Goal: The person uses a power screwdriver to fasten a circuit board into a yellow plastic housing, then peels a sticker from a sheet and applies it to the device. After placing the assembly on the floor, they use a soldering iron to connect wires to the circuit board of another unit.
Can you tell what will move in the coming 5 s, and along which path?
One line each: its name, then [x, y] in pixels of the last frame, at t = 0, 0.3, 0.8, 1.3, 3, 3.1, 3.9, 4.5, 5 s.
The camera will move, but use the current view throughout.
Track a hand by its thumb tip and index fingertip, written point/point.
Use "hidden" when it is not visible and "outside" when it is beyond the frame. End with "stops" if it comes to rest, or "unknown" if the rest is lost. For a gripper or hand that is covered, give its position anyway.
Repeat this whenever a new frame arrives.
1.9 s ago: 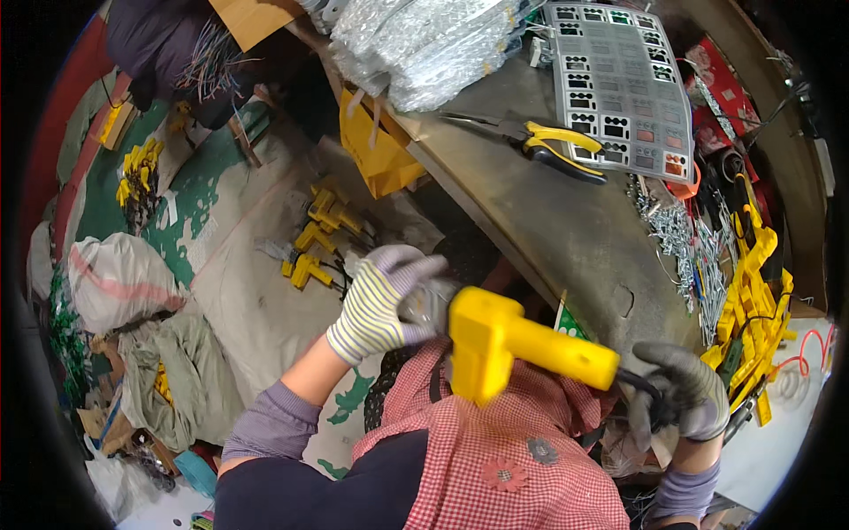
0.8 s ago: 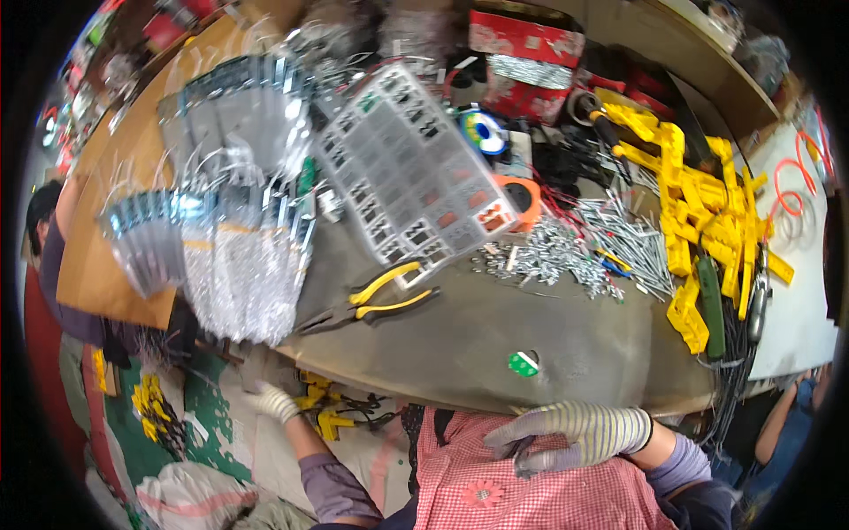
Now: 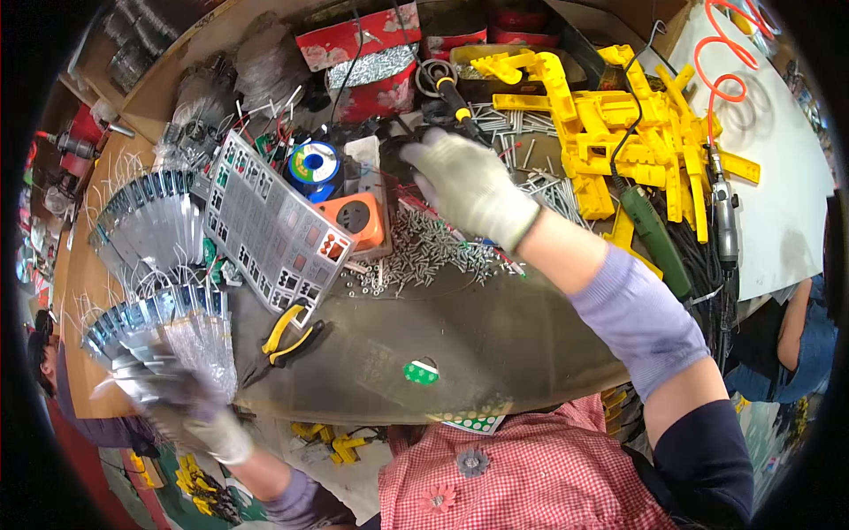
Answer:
bubble-wrapped metal heating blade with white wires: [157, 378] [406, 380] [389, 384] [373, 383] [421, 378] stops
black plastic mounting collar: [398, 152] [407, 144] [531, 322] [469, 377] hidden hidden hidden hidden hidden
yellow plastic housing half: [626, 245] [626, 245] [626, 245] [626, 245] [485, 289] [485, 290] [469, 290] [467, 284] [519, 341]
long silver screw: hidden hidden hidden hidden [491, 312] [492, 312] [461, 308] [462, 299] [481, 356]
long silver screw: hidden hidden hidden hidden [491, 296] [491, 297] [521, 265] [506, 278] [488, 391]
left hand: [183, 372]/[152, 342] [454, 398]/[458, 335] [495, 375]/[499, 355] [485, 407]/[474, 339] [450, 335]/[441, 280] [451, 333]/[443, 278] [434, 341]/[412, 272] [435, 331]/[405, 269] [478, 391]/[451, 284]
right hand: [430, 180]/[419, 161] [409, 154]/[407, 138] [533, 350]/[538, 312] [497, 386]/[489, 301] [530, 308]/[534, 296] [532, 310]/[535, 299] [540, 278]/[549, 257] [512, 315]/[522, 257] [572, 356]/[551, 341]

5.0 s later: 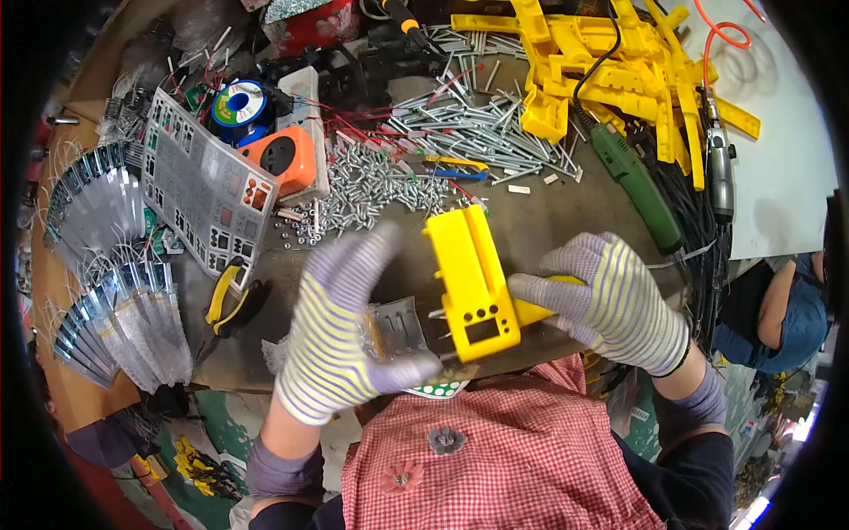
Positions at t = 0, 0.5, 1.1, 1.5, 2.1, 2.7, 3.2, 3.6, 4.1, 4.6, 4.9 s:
bubble-wrapped metal heating blade with white wires: [371, 337] [343, 357] [341, 351] [336, 349] [339, 349] [345, 356] [345, 355] [341, 354] [337, 353] [337, 356] [339, 349]
black plastic mounting collar: hidden [428, 329] [406, 332] [414, 330] [402, 331] [414, 338] [420, 342] [416, 342] [403, 335] [412, 337] [406, 335]
yellow plastic housing half: [484, 291] [471, 287] [467, 298] [472, 294] [461, 291] [457, 293] [455, 296] [451, 295] [451, 294] stops
green power screwdriver: [637, 188] [637, 188] [637, 188] [673, 179] [621, 227] [598, 232] [590, 220] [590, 222] [620, 272] [614, 278] [619, 282]
left hand: [435, 357]/[390, 228] [437, 357]/[419, 263] [439, 361]/[426, 234] [445, 357]/[443, 231] [440, 360]/[432, 236] [431, 377]/[397, 296] [438, 372]/[405, 305] [436, 370]/[405, 305] [429, 366]/[397, 304] [435, 362]/[400, 306] [438, 356]/[405, 304]
right hand: [547, 311]/[522, 294] [537, 303]/[507, 285] [619, 212]/[635, 156] [669, 204]/[672, 167] [696, 198]/[653, 174] [681, 190]/[642, 171] [641, 173]/[625, 157] [643, 173]/[625, 157] [695, 234]/[667, 212] [685, 238]/[663, 229] [684, 256]/[662, 243]

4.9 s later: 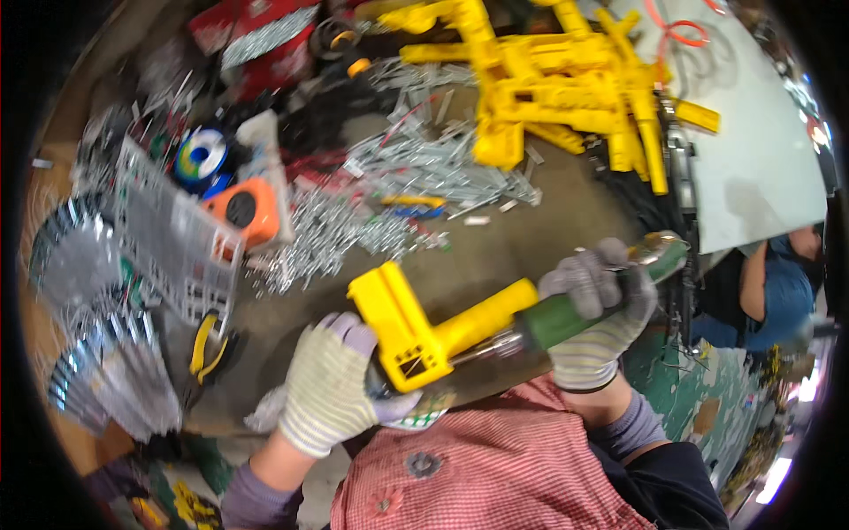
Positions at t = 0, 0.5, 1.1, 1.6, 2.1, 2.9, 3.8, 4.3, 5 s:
bubble-wrapped metal heating blade with white wires: [318, 395] [316, 396] [320, 396] [319, 392] [310, 363] [305, 381] stops
black plastic mounting collar: [381, 375] [366, 375] [365, 375] [375, 380] [371, 345] [376, 363] stops
yellow plastic housing half: [414, 331] [406, 331] [405, 332] [412, 336] [430, 339] [427, 355] stops
green power screwdriver: [584, 305] [543, 162] [563, 176] stops
bundled black power cord: hidden hidden hidden [768, 242] [498, 160] [488, 176] [505, 191] stops
green circuit board with heat sink and leads: hidden hidden hidden hidden hidden hidden [457, 323] [468, 335] [483, 320]
left hand: [415, 392]/[376, 346] [395, 397]/[357, 350] [389, 395]/[354, 346] [355, 408]/[314, 349] [344, 373]/[348, 346] [167, 118]/[157, 118] [395, 276]/[364, 278] [395, 271]/[375, 224] [386, 291]/[385, 270]
right hand: [649, 269]/[624, 260] [544, 198]/[556, 129] [635, 217]/[634, 210] [780, 247]/[762, 216] [469, 110]/[480, 92] [542, 268]/[543, 247] [447, 342]/[452, 272] [434, 330]/[439, 306] [459, 316]/[456, 278]

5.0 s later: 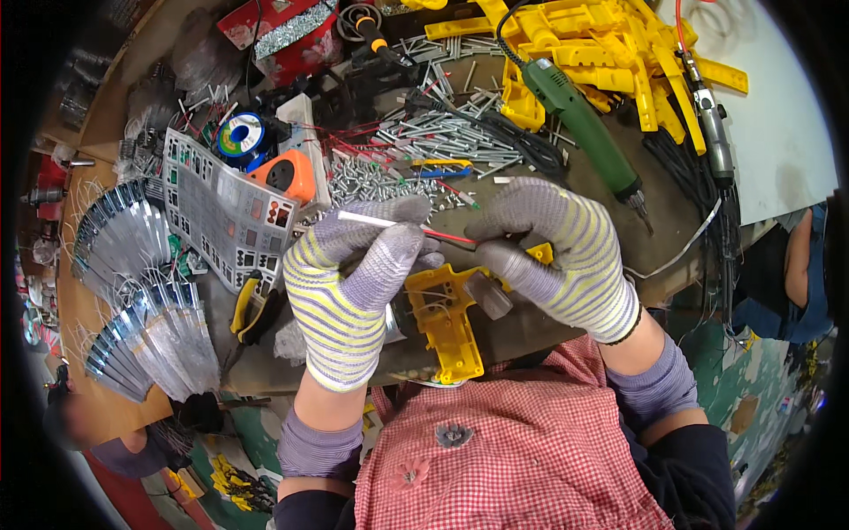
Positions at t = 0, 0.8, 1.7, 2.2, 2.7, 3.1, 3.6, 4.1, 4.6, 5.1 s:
bubble-wrapped metal heating blade with white wires: [338, 334] [342, 334] [340, 336] [342, 335] [340, 337] [345, 337] [356, 332] [352, 341] [359, 341] [362, 339]
green circuit board with heat sink and leads: [501, 265] [555, 317] [551, 281] [551, 279] [550, 279] [550, 279] [569, 279] [544, 324] hidden hidden
left hand: [407, 233]/[409, 217] [419, 305]/[423, 283] [416, 354]/[437, 344] [422, 349]/[444, 337] [429, 357]/[450, 354] [423, 351]/[436, 304] [386, 309]/[390, 293] [381, 310]/[372, 296] stops
right hand: [479, 262]/[476, 225] [535, 259]/[533, 246] [511, 273]/[519, 249] [515, 267]/[517, 250] [514, 268]/[516, 250] [509, 270]/[515, 251] [534, 276]/[536, 260] [473, 289]/[478, 279] [403, 255]/[420, 257] [414, 290]/[434, 307]

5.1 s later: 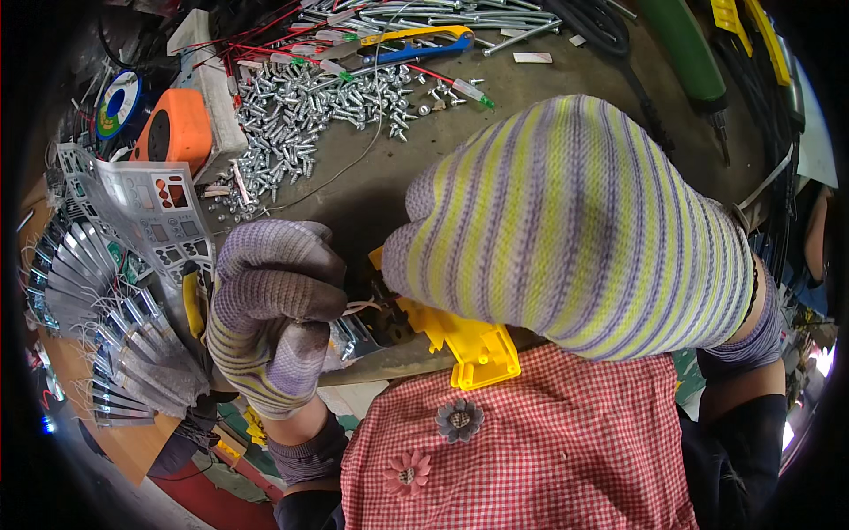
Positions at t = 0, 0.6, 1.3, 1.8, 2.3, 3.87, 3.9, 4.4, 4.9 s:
bubble-wrapped metal heating blade with white wires: [332, 342] [337, 340] [289, 352] [286, 351] [275, 355] [315, 347] stops
green circuit board with heat sink and leads: hidden hidden [502, 271] [515, 271] [500, 284] [449, 258] stops
black and orange soldering iron: hidden hidden hidden hidden hidden outside [727, 20] [657, 126] [643, 126]
left hand: [339, 341]/[330, 297] [337, 338]/[331, 286] [385, 292]/[374, 275] [378, 274]/[378, 264] [389, 275]/[383, 259] [354, 291]/[339, 279] [379, 330]/[371, 330] [390, 279]/[392, 267] [392, 279]/[396, 269]
right hand: [395, 255]/[430, 264] [407, 300]/[397, 264] [603, 275]/[584, 223] [560, 303]/[489, 258] [545, 336]/[472, 254] unknown

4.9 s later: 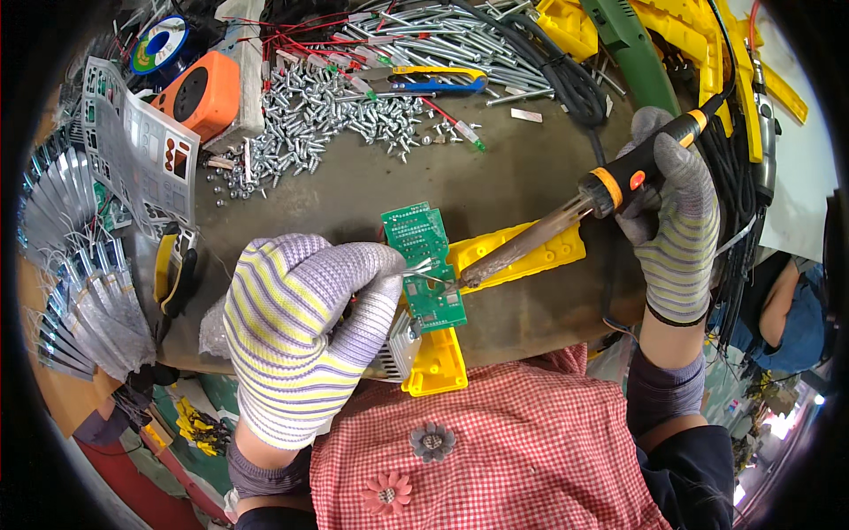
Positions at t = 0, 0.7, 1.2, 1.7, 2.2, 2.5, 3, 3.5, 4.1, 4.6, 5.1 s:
green circuit board with heat sink and leads: [424, 268] [424, 268] [424, 268] [424, 268] [424, 268] [424, 268] [424, 268] [429, 268] [442, 271] [449, 266] [455, 264]
black and orange soldering iron: [610, 185] [605, 182] [649, 187] [653, 203] [623, 201] [621, 205] [660, 211] [653, 234] [638, 247] [630, 248] [637, 244]
left hand: [368, 279]/[375, 268] [385, 283]/[388, 276] [339, 294]/[344, 281] [378, 297]/[375, 284] [402, 296]/[407, 277] [397, 294]/[402, 283] [271, 258]/[247, 223] [387, 311]/[391, 286] [404, 329]/[409, 301] [406, 322]/[424, 297] [409, 314]/[423, 293]
right hand: [666, 133]/[636, 122] [655, 129]/[624, 119] [699, 146]/[668, 126] [699, 154]/[672, 136] [676, 152]/[653, 140] [677, 158]/[650, 142] [714, 160]/[685, 144] [710, 187]/[679, 169] [703, 201]/[683, 183] [695, 208]/[674, 185] [704, 206]/[693, 184]

